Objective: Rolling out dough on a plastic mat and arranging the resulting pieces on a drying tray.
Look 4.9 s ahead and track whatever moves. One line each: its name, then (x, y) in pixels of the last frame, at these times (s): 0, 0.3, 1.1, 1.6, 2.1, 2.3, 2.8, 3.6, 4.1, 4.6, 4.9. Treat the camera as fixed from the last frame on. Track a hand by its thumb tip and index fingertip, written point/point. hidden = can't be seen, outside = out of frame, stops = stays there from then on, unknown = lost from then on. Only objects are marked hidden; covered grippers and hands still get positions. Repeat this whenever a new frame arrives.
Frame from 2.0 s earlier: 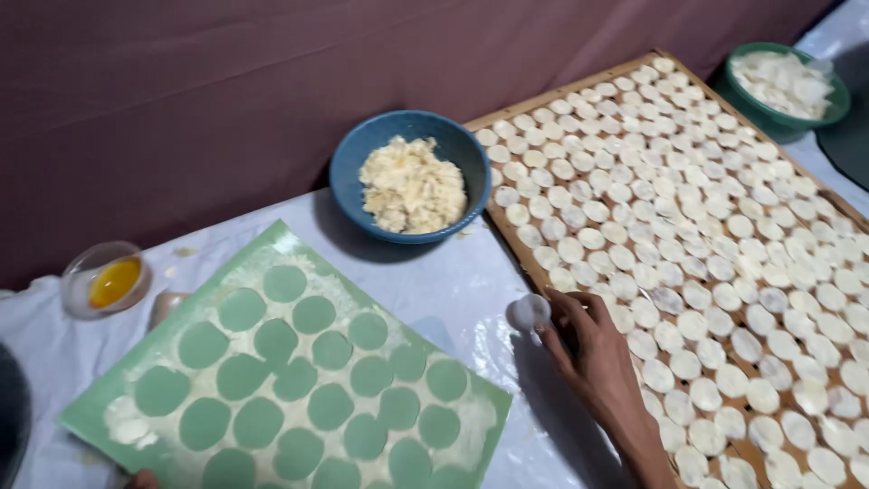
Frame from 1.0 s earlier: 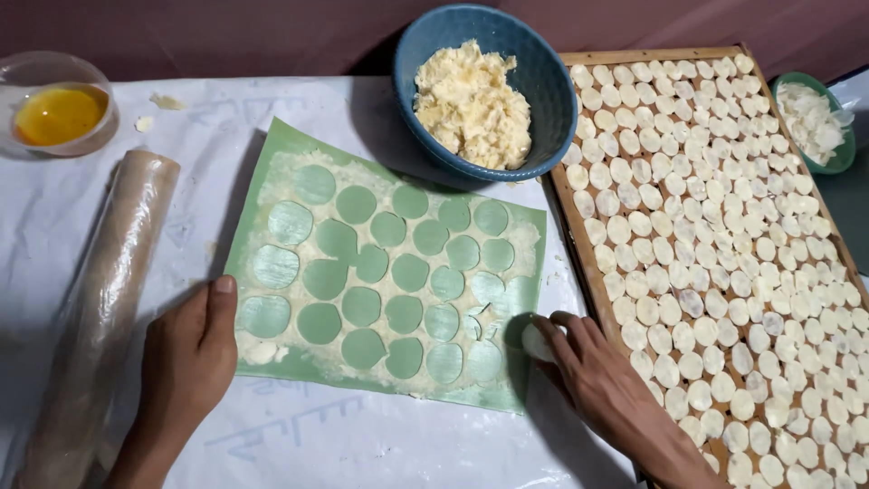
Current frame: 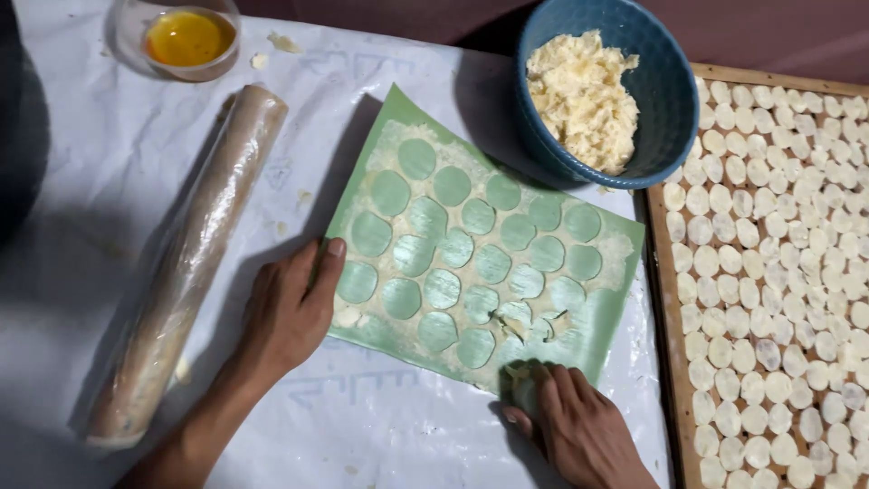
green plastic mat: (475, 255) (483, 262) (499, 286) (478, 282) (473, 294) (475, 290) (443, 300) (446, 302) (450, 297) stops
small translucent round cutter: (524, 391) (415, 335) (531, 297) (604, 367) (627, 371) (618, 325) (644, 330) (609, 289) (604, 264) (593, 232) (559, 229)
thin piece of dough: (475, 251) (478, 239) (511, 248) (503, 258) (494, 261) (493, 259) (465, 264) (455, 263) stops
left hand: (336, 251)/(331, 284) (335, 251)/(336, 296) (360, 295)/(347, 303) (344, 287)/(354, 289) (336, 304)/(349, 292) (339, 306)/(354, 279) (308, 309)/(326, 314) (321, 313)/(331, 317) (325, 306)/(330, 313) (330, 302)/(319, 315) (329, 300)/(322, 312)
right hand: (510, 412)/(540, 373) (394, 356)/(429, 305) (529, 296)/(534, 286) (583, 371)/(620, 359) (601, 367)/(647, 360) (603, 320)/(640, 333) (624, 328)/(663, 314) (597, 295)/(621, 276) (600, 268)/(617, 244) (583, 233)/(609, 232) (554, 239)/(568, 223)

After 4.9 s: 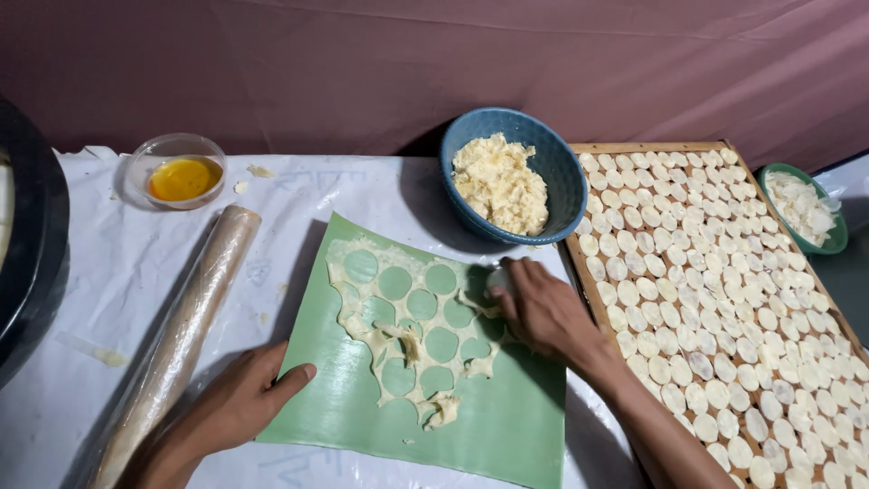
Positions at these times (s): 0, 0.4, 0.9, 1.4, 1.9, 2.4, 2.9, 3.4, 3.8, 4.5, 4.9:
green plastic mat: (421, 353) (423, 357) (423, 360) (424, 350) (427, 347) (434, 350) (436, 347) (439, 354) (446, 361) (452, 358) (454, 360)
small translucent round cutter: (500, 283) (488, 317) (538, 343) (500, 283) (422, 254) (381, 246) (324, 296) (335, 325) (411, 303) (447, 265) (433, 235)
thin piece of dough: (414, 326) (413, 329) (416, 329) (404, 321) (399, 321) (402, 329) (394, 353) (403, 373) (425, 365) (442, 370) (442, 370)
left hand: (304, 374)/(298, 388) (311, 372)/(297, 389) (310, 370)/(301, 385) (304, 370)/(291, 380) (303, 367)/(295, 377) (307, 363)/(297, 370) (311, 363)/(297, 374) (315, 363)/(296, 377) (317, 367)/(279, 383) (328, 366)/(315, 377) (326, 373)/(311, 381)
right hand: (497, 291)/(507, 277) (482, 332)/(495, 316) (535, 350)/(549, 327) (493, 291)/(516, 269) (427, 258)/(447, 252) (394, 249)/(414, 243) (353, 304)/(354, 279) (362, 334)/(357, 307) (409, 307)/(416, 286) (428, 270)/(427, 241) (428, 254)/(425, 217)

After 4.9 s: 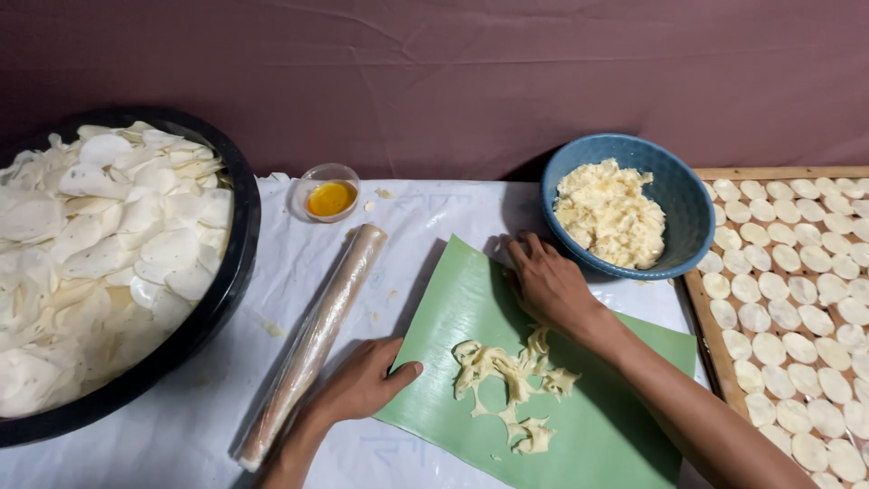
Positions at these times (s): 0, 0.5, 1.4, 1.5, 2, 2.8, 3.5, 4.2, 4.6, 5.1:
green plastic mat: (532, 378) (533, 378) (518, 384) (514, 377) (487, 374) (497, 378) (503, 372) (514, 377) stops
small translucent round cutter: (504, 254) (480, 254) stops
plastic-wrapped rolling pin: (312, 344) (312, 344) (312, 344) (312, 344) (312, 344) (303, 296) (493, 318) (494, 302) (519, 312) (506, 338)
thin piece of dough: (513, 383) (488, 388) (507, 380) (501, 367) (512, 325) (481, 339) (491, 357) (498, 352) (502, 365) (503, 362)
left hand: (410, 371)/(397, 376) (407, 360)/(405, 363) (403, 361)/(389, 372) (400, 356)/(391, 372) (376, 372)/(359, 381) (301, 382)/(265, 351) (456, 358)/(435, 320) (461, 343)/(436, 311) (489, 350)/(457, 316) (492, 365)/(470, 330)
right hand: (512, 272)/(511, 236) (475, 350)/(523, 294) (518, 399)/(509, 363) (514, 367)/(505, 359) (531, 313)/(523, 283) (509, 375)/(486, 319) (635, 384)/(651, 329) (511, 373)/(500, 344) (525, 386)/(522, 347) (547, 312)/(562, 335)

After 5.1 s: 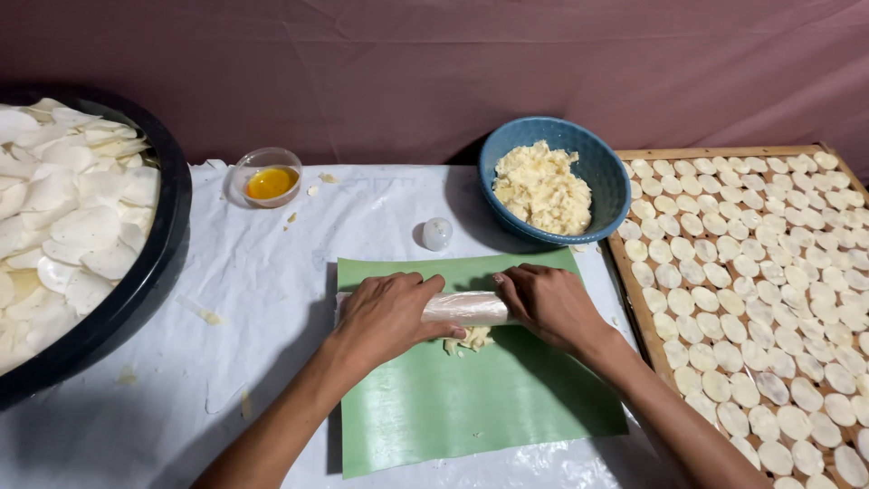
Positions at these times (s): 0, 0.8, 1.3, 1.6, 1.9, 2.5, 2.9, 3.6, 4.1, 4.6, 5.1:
green plastic mat: (475, 353) (475, 353) (475, 353) (475, 353) (475, 353) (475, 353) (475, 353) (475, 353) (481, 353) (427, 344) (358, 339)
plastic-wrapped rolling pin: (464, 308) (466, 301) (465, 304) (463, 324) (464, 328) (462, 365) (462, 349) (469, 377) (468, 351) (429, 333) (356, 327)
thin piece of dough: (468, 337) (468, 337) (468, 337) (468, 337) (468, 337) (468, 337) (468, 337) (468, 337) (474, 351) (419, 331) (310, 340)
left hand: (453, 332)/(430, 301) (434, 273)/(412, 233) (437, 277)/(417, 233) (437, 320)/(419, 274) (438, 289)/(408, 253) (438, 373)/(415, 321) (436, 342)/(415, 298) (448, 377)/(429, 334) (445, 379)/(427, 340) (413, 359)/(389, 340) (342, 356)/(318, 334)
right hand: (502, 278)/(517, 300) (500, 279)/(490, 251) (499, 280)/(498, 243) (497, 324)/(503, 272) (502, 322)/(502, 278) (497, 352)/(512, 296) (493, 329)/(509, 275) (514, 359)/(521, 313) (594, 310)/(603, 305) (548, 376)/(556, 366) (370, 288)/(387, 272)

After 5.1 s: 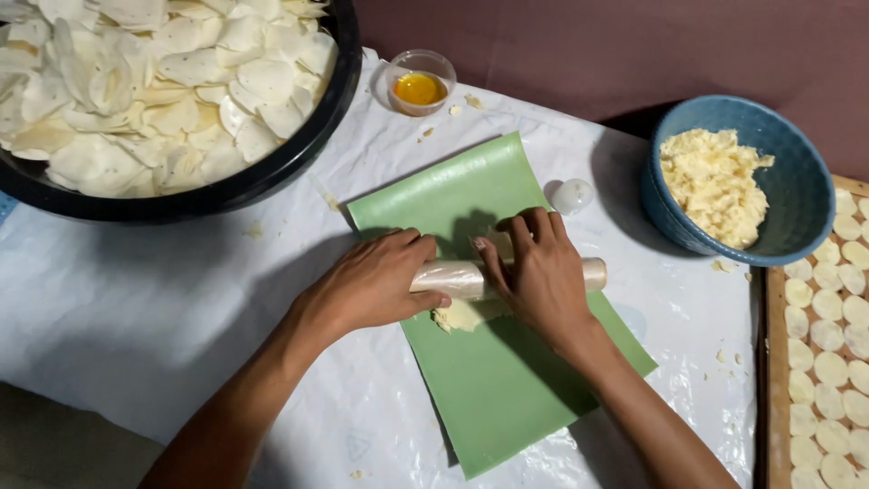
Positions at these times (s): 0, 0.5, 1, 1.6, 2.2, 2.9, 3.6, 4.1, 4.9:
plastic-wrapped rolling pin: (470, 280) (476, 297) (480, 293) (484, 322) (494, 378) (488, 377) (494, 285) (513, 298) (517, 339)
left hand: (439, 301)/(420, 271) (428, 273)/(412, 228) (439, 270)/(413, 223) (434, 276)/(405, 233) (452, 412)/(422, 351) (444, 421)/(427, 361) (441, 298)/(453, 270) (500, 256)/(482, 206) (500, 356)/(476, 295)
right hand: (484, 244)/(505, 233) (467, 279)/(498, 214) (480, 274)/(515, 213) (506, 313)/(527, 260) (514, 380)/(542, 315) (646, 353)/(631, 319) (601, 299)/(615, 298) (566, 270)/(590, 223) (565, 353)/(593, 296)

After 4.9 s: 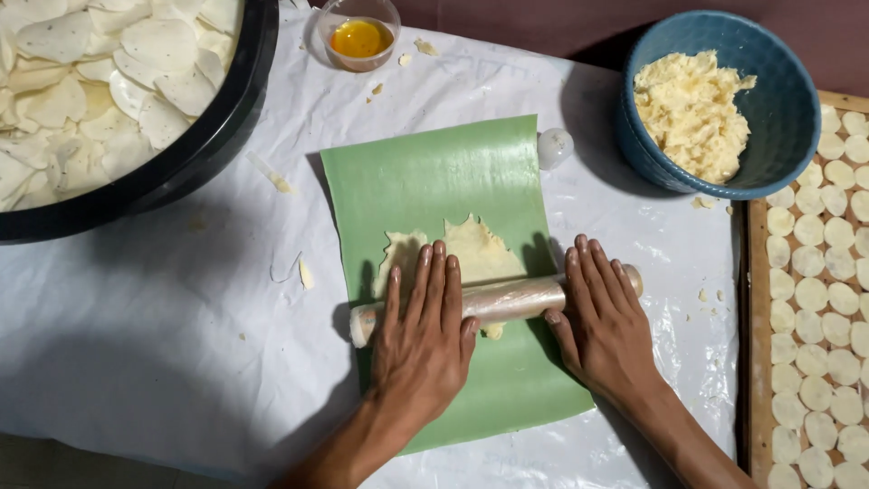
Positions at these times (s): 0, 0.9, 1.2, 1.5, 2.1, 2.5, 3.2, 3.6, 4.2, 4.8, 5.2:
green plastic mat: (451, 283) (451, 283) (451, 283) (451, 283) (451, 283) (464, 295) (458, 327) stops
plastic-wrapped rolling pin: (496, 302) (514, 336) (513, 314) (528, 361) (505, 261) (497, 289) (496, 287) (489, 232) (492, 239) (498, 302) (483, 303)
thin piece of dough: (464, 269) (464, 269) (464, 269) (464, 269) (464, 269) (478, 309) (474, 321) stops
left hand: (479, 320)/(450, 260) (475, 356)/(444, 298) (486, 295)/(441, 232) (507, 424)/(466, 350) (477, 301)/(466, 243) (440, 320)/(441, 272) (491, 312)/(451, 244) (488, 193)/(453, 136) (498, 212)/(457, 150) (498, 368)/(457, 285) (450, 325)/(455, 284)
right hand: (547, 310)/(572, 250) (549, 334)/(579, 270) (550, 285)/(576, 226) (565, 389)/(588, 320) (534, 297)/(550, 234) (575, 391)/(576, 357) (522, 328)/(544, 265) (523, 197)/(536, 145) (527, 222)/(544, 165) (544, 367)/(550, 305) (517, 448)/(497, 419)

